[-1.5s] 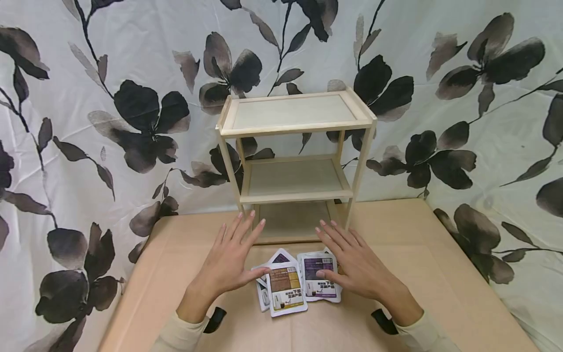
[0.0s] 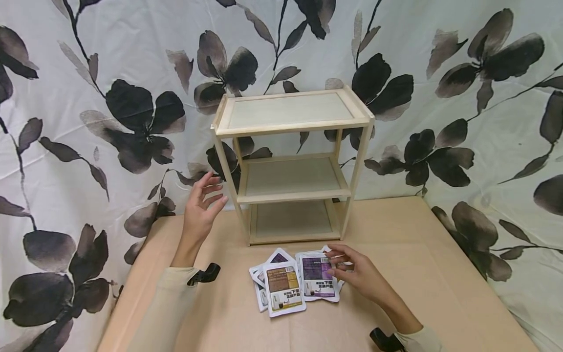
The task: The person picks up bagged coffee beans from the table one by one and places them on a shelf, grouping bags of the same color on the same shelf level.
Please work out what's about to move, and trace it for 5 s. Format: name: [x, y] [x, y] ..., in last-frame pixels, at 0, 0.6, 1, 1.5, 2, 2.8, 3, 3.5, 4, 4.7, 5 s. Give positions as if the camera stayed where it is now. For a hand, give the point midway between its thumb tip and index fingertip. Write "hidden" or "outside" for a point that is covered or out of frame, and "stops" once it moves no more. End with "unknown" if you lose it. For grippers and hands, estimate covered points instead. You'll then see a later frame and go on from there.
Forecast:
purple and white coffee bag: [317, 276] [317, 276] [317, 276] [314, 277] [313, 279] [314, 275] [315, 273] [317, 269] [320, 260] [320, 247] [319, 239]
left hand: [225, 186] [233, 179] stops
right hand: [334, 259] [339, 261] [339, 264] [336, 266] [331, 270] [329, 271] [329, 270] [332, 267] [336, 257] [339, 246] [340, 237]

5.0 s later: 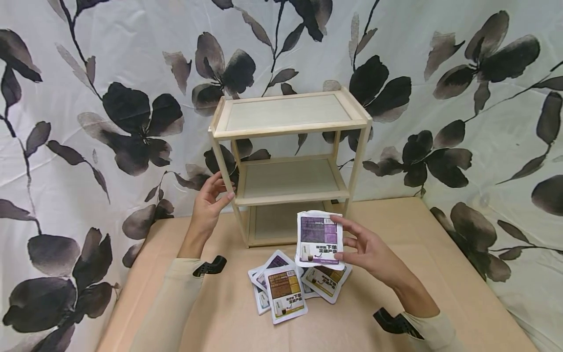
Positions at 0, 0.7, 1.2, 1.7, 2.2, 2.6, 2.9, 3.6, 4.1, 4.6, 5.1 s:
purple and white coffee bag: [319, 240] [320, 219] [321, 206] [324, 183] [327, 156] [327, 134] [328, 119] [331, 96] [328, 96] [323, 98] [320, 103]
right hand: [340, 238] [344, 216] [347, 200] [350, 178] [355, 151] [357, 128] [358, 113] [359, 88] [353, 86] [346, 89] [348, 90]

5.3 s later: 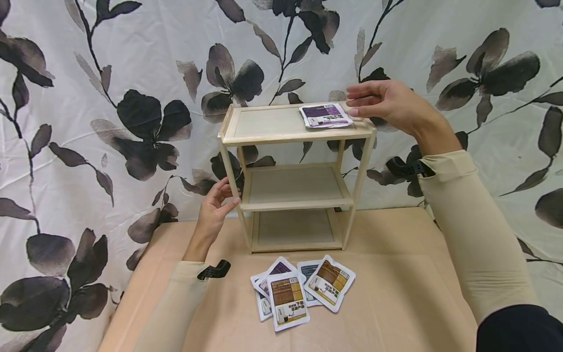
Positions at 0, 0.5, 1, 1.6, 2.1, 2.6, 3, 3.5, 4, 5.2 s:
right hand: [355, 101] [357, 104] [358, 109] [358, 121] [353, 144] [348, 166] [344, 181] [336, 205] [327, 230] [316, 265]

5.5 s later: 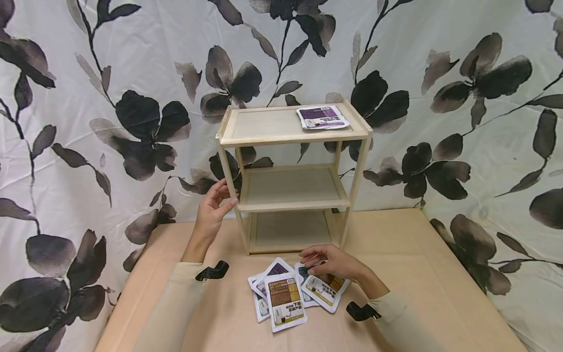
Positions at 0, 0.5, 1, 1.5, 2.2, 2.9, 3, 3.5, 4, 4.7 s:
purple and white coffee bag: [274, 273] [274, 273] [274, 273] [275, 271] [274, 278] [276, 270] [275, 269] [279, 264] [288, 259] [288, 255]
right hand: [311, 264] [305, 265] [299, 265] [297, 266] [297, 270] [294, 263] [294, 263] [295, 259] [299, 251] [299, 247]

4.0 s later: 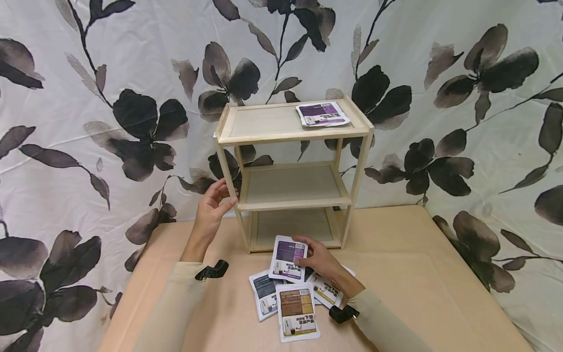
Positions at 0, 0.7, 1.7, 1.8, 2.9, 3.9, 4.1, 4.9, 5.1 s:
purple and white coffee bag: [289, 259] [289, 255] [292, 259] [293, 260] [298, 259] [302, 245] [302, 241] [304, 223] [305, 220]
right hand: [300, 251] [300, 247] [305, 248] [305, 248] [311, 249] [317, 237] [318, 232] [321, 214] [322, 211]

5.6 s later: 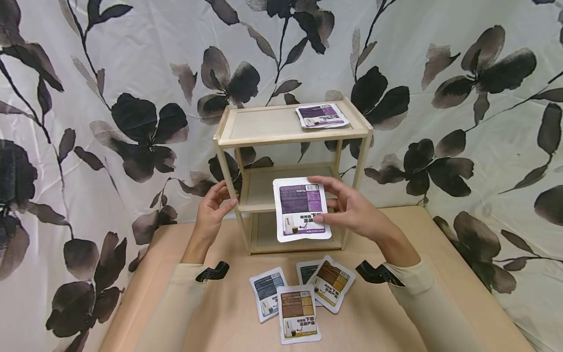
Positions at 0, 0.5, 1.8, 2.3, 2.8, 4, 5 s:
purple and white coffee bag: [301, 209] [297, 197] [295, 159] [285, 142] [278, 124] [271, 114] [264, 121]
right hand: [320, 199] [317, 188] [317, 147] [307, 130] [298, 111] [288, 101] [288, 98]

